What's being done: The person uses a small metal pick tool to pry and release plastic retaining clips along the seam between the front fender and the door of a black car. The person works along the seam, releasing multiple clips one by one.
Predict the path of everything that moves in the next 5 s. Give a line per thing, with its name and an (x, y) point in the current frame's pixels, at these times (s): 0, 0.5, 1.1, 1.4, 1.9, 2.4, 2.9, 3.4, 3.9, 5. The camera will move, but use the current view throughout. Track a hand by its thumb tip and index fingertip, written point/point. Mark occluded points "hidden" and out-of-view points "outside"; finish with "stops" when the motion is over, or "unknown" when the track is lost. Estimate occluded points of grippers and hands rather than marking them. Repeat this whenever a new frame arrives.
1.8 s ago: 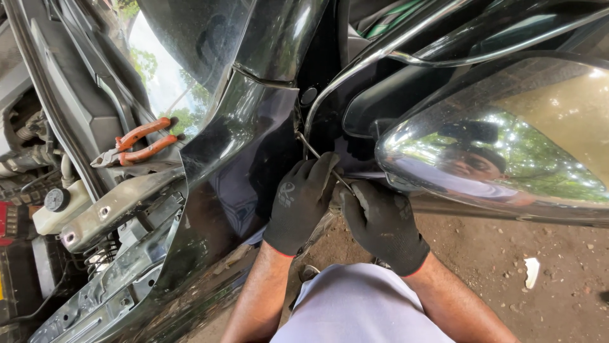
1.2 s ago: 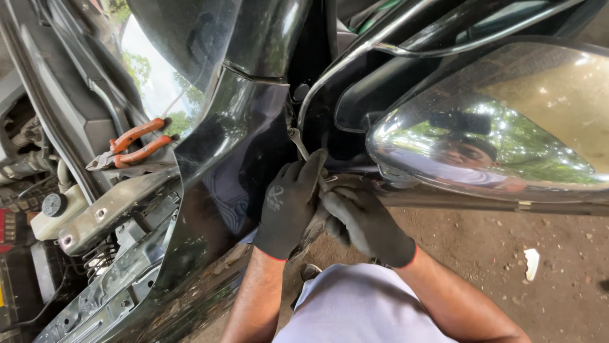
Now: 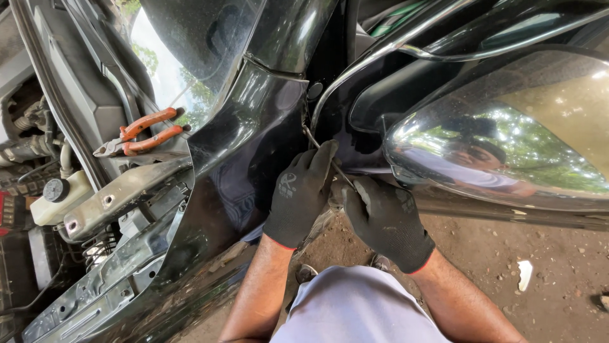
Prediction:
left hand: (330, 170)/(333, 141) (332, 172)/(331, 137) (332, 174)/(333, 140) (328, 180)/(332, 140) (326, 173)/(329, 141) (330, 169)/(332, 140) (327, 179)/(333, 144) (330, 178)/(328, 144) (324, 171)/(328, 140) (320, 179)/(324, 142)
right hand: (347, 192)/(349, 184) (345, 191)/(339, 208) (346, 188)/(346, 185) (344, 187)/(339, 207) (343, 194)/(341, 204) (352, 189)/(352, 177) (348, 189)/(345, 206) (347, 191)/(345, 188) (349, 188)/(353, 175) (340, 189)/(331, 209)

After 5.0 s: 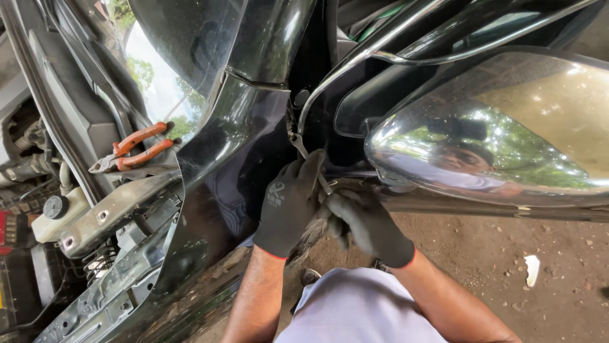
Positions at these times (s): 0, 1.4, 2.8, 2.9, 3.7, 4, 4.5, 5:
left hand: (315, 187)/(318, 150) (320, 179)/(322, 149) (324, 178)/(318, 149) (327, 181)/(316, 150) (313, 186)/(320, 152) (311, 182)/(314, 146) (315, 180)/(314, 149) (317, 189)/(315, 146)
right hand: (335, 196)/(327, 216) (344, 191)/(343, 182) (338, 193)/(337, 177) (337, 196)/(334, 172) (334, 202)/(325, 171) (340, 198)/(328, 166) (333, 197)/(322, 169) (334, 193)/(319, 175)

